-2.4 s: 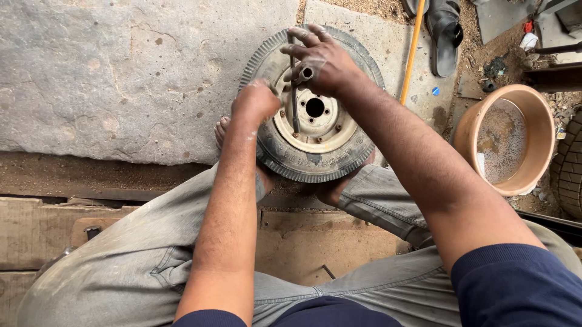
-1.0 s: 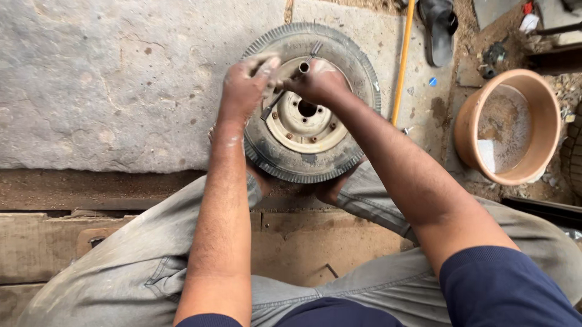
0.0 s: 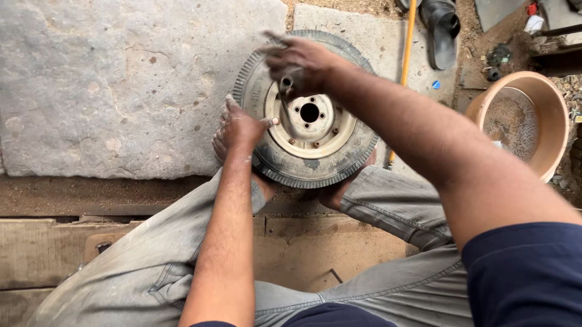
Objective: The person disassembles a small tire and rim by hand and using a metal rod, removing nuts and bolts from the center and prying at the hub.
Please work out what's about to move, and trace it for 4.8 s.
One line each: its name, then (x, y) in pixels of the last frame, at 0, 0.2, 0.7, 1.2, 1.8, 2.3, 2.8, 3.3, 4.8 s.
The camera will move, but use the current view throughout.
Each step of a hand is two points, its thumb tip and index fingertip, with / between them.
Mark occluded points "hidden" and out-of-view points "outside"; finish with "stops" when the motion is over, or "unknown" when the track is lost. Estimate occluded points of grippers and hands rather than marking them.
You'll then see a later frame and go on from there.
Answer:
metal cross socket wrench: (285, 89) (294, 84) (294, 83) (286, 84) (294, 85) (286, 92) (283, 92) (301, 87) (295, 94)
left hand: (266, 117)/(225, 100) (233, 95)/(235, 96) (259, 107)/(230, 89) (246, 81)/(234, 90) (238, 82)/(237, 94) (234, 86)/(241, 95) (272, 74)/(260, 68) (271, 87)/(270, 84) (284, 100)/(286, 116)
right hand: (289, 107)/(276, 78) (277, 93)/(292, 98) (284, 91)/(290, 73) (283, 94)/(282, 51) (283, 97)/(300, 90) (288, 99)/(309, 99) (292, 101)/(302, 111) (292, 84)/(294, 84) (291, 103)/(304, 77)

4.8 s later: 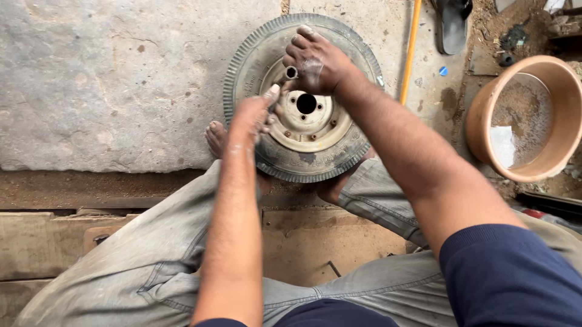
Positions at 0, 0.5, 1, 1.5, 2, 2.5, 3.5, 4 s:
metal cross socket wrench: (286, 84) (281, 85) (276, 90) (288, 84) (311, 62) (300, 60) (300, 59) (309, 58)
left hand: (275, 91)/(278, 108) (251, 77)/(251, 86) (229, 69)/(234, 79) (257, 66)/(259, 86) (259, 90)/(227, 71) (258, 95)/(228, 72) (264, 99)/(225, 75) (264, 101)/(224, 74)
right hand: (282, 94)/(296, 65) (280, 97)/(298, 69) (274, 99)/(299, 75) (283, 88)/(285, 84) (304, 67)/(303, 61) (286, 59)/(295, 28) (304, 75)/(280, 40) (302, 66)/(304, 21)

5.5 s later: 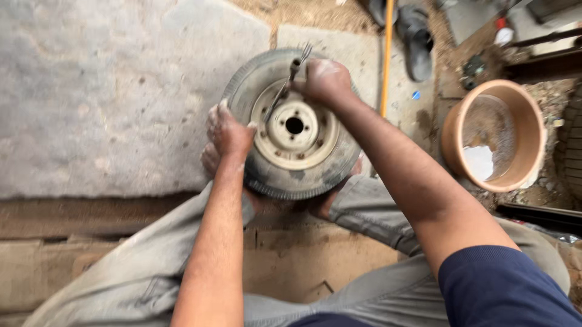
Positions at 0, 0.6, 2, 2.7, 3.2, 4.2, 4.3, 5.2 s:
metal cross socket wrench: (290, 80) (296, 81) (290, 88) (296, 82) (293, 88) (302, 83) (299, 87) (298, 86)
left hand: (255, 125)/(221, 100) (256, 124)/(218, 101) (254, 124)/(217, 102) (254, 121)/(221, 100) (245, 118)/(225, 101) (279, 85)/(277, 91) (282, 99)/(279, 104) (286, 111)/(279, 110)
right hand: (287, 83)/(305, 76) (287, 72)/(302, 61) (288, 94)/(292, 83) (292, 96)/(296, 82) (291, 94)/(308, 104) (299, 86)/(298, 86) (297, 91)/(295, 90) (298, 94)/(306, 80)

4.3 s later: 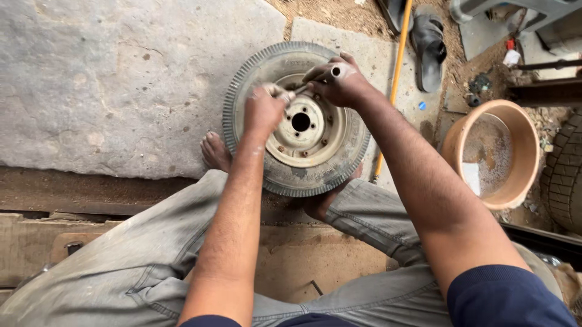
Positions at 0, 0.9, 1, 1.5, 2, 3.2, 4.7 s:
metal cross socket wrench: (311, 84) (309, 83) (310, 85) (300, 89) (301, 90) (300, 86) (305, 83)
left hand: (292, 95)/(288, 99) (294, 107)/(286, 105) (289, 96)/(285, 98) (259, 54)/(256, 60) (280, 63)/(273, 67) (272, 61)/(265, 66) (288, 87)/(278, 90)
right hand: (308, 88)/(305, 87) (308, 91)/(317, 77) (307, 91)/(317, 75) (296, 94)/(317, 88) (297, 95)/(311, 98) (301, 98)/(311, 92) (304, 99)/(313, 67)

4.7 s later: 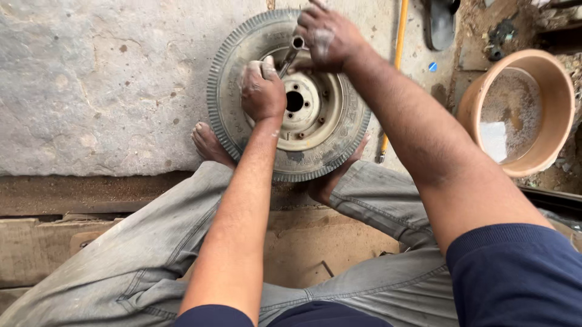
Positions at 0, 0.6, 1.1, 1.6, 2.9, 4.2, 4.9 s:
metal cross socket wrench: (292, 54) (290, 60) (289, 63) (295, 57) (319, 70) (325, 60) (338, 94)
left hand: (272, 61)/(264, 66) (283, 98)/(243, 33) (277, 96)/(253, 47) (279, 88)/(291, 65) (297, 64)/(284, 36) (304, 41)/(298, 31) (314, 107)/(312, 103)
right hand: (292, 73)/(299, 35) (291, 74)/(305, 42) (287, 75)/(308, 44) (296, 65)/(295, 61) (317, 79)/(327, 85) (325, 66)/(327, 60) (337, 98)/(336, 93)

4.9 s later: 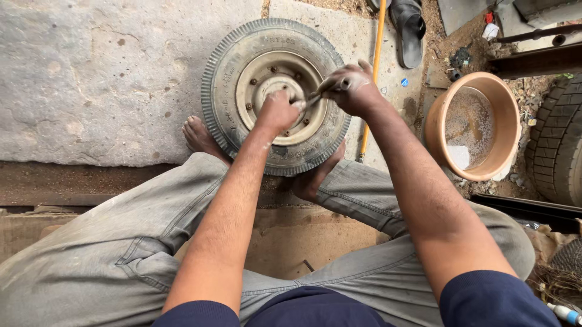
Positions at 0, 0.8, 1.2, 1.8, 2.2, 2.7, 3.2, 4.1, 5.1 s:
left hand: (300, 104)/(299, 101) (235, 95)/(201, 77) (236, 96)/(203, 77) (236, 99)/(203, 79) (235, 98)/(202, 77) (236, 98)/(203, 78) (235, 99)/(202, 78) (280, 105)/(263, 86) (303, 87)/(294, 101)
right hand: (321, 95)/(320, 91) (321, 86)/(332, 96) (313, 90)/(325, 94) (318, 91)/(330, 100) (313, 89)/(324, 94) (312, 88)/(320, 96) (310, 95)/(319, 95) (324, 98)/(308, 63) (317, 99)/(333, 87)

